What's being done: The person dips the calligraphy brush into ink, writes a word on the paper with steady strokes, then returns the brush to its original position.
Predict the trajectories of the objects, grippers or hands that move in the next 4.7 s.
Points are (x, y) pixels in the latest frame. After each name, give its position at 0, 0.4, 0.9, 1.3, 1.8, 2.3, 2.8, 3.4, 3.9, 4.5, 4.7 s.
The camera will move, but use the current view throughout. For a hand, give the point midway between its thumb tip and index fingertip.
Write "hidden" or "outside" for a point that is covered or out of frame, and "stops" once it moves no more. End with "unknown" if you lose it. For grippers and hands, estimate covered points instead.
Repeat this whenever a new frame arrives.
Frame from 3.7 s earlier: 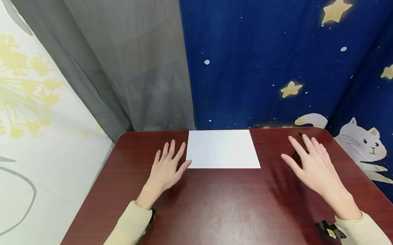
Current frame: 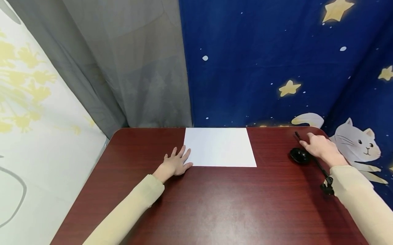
dark calligraphy brush: (314, 158) (314, 158) (314, 158) (313, 157) (313, 156) (312, 156) (313, 156) (313, 156) (315, 155) (317, 152) (317, 150)
right hand: (300, 139) (301, 139) (300, 142) (300, 144) (301, 147) (302, 150) (303, 150) (305, 149) (307, 147) (308, 143) (308, 141)

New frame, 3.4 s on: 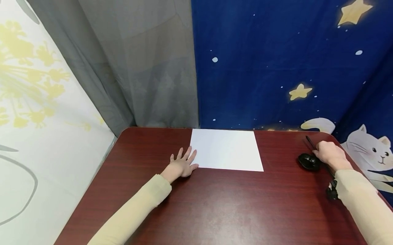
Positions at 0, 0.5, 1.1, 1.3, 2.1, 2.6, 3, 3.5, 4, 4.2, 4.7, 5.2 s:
dark calligraphy brush: (324, 162) (326, 161) (328, 158) (328, 156) (332, 149) (333, 143) (334, 140) (335, 137) (334, 133) (335, 131) (336, 128) (334, 127)
right hand: (314, 154) (317, 152) (319, 149) (318, 147) (323, 139) (323, 132) (324, 127) (326, 122) (329, 118) (331, 117) (337, 115) (338, 115)

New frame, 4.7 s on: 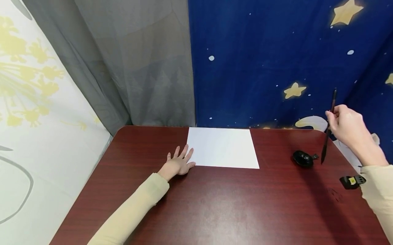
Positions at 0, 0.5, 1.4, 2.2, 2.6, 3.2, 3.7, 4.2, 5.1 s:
dark calligraphy brush: (329, 126) (327, 125) (320, 127) (317, 131) stops
right hand: (330, 113) (331, 113) (321, 117) (317, 123) (320, 124) (322, 123) (320, 124) stops

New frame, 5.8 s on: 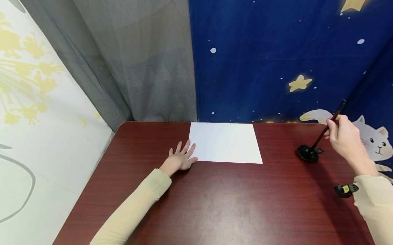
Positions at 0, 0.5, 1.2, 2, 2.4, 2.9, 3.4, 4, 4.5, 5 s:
dark calligraphy brush: (327, 127) (328, 127) (331, 126) (333, 122) (332, 118) (332, 116) (330, 112) (328, 109) (323, 106) (318, 106)
right hand: (329, 120) (329, 121) (333, 120) (335, 115) (334, 112) (334, 108) (332, 103) (328, 100) (323, 98) (316, 97)

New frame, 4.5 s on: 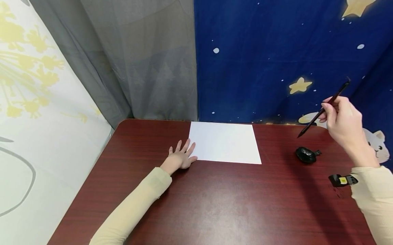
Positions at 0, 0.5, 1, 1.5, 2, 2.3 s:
dark calligraphy brush: (324, 109) (318, 108) (313, 105) (304, 103) (292, 101) (288, 100)
right hand: (323, 101) (317, 99) (311, 97) (301, 96) (289, 94) (285, 93)

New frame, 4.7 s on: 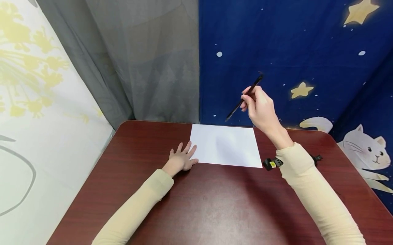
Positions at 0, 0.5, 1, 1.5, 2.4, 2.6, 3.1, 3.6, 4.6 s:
dark calligraphy brush: (244, 99) (235, 101) (228, 104) (222, 106) (214, 111) (214, 112) (210, 113) (209, 114) (207, 117)
right hand: (240, 93) (231, 96) (223, 99) (217, 101) (209, 107) (208, 108) (205, 109) (205, 110) (203, 112)

